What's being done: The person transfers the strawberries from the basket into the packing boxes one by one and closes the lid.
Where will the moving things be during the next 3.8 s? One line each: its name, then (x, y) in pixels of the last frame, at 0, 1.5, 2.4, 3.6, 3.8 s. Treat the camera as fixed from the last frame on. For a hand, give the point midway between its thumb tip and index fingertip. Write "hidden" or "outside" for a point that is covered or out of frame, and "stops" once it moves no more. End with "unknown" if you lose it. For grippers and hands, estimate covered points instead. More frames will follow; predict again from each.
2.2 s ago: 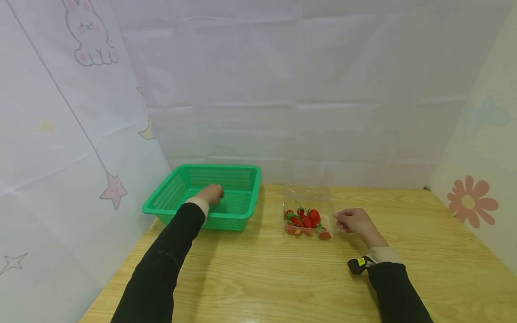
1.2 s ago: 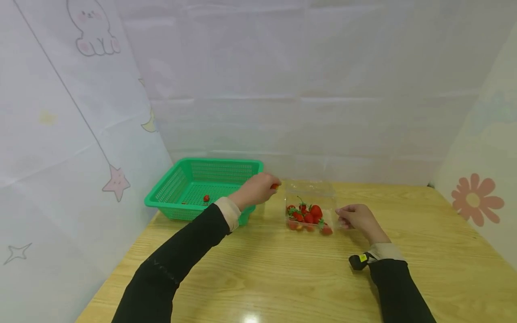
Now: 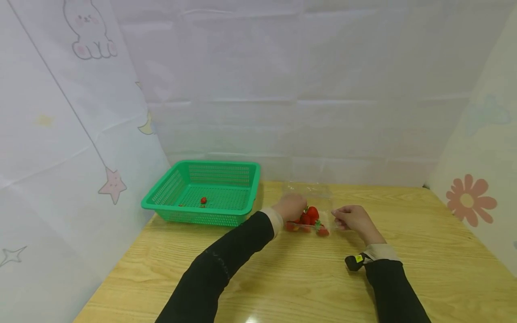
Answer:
left hand: (306, 213) (308, 216) (268, 199) (211, 192) (211, 195)

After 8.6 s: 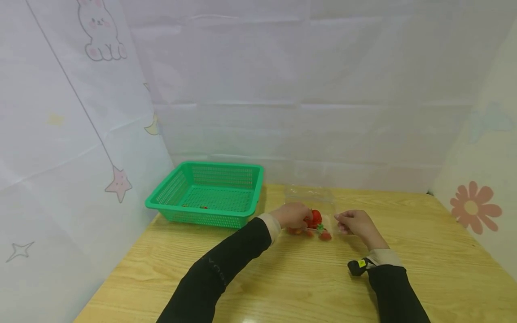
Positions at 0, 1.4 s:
left hand: (315, 226) (248, 185)

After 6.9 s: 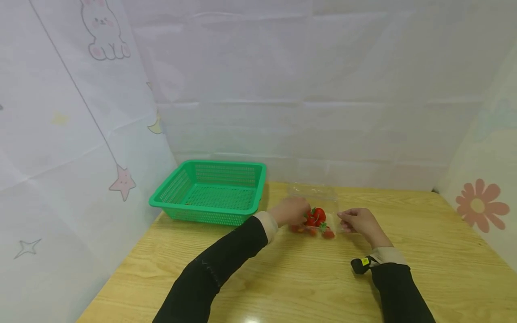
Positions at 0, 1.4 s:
left hand: (310, 219) (212, 200)

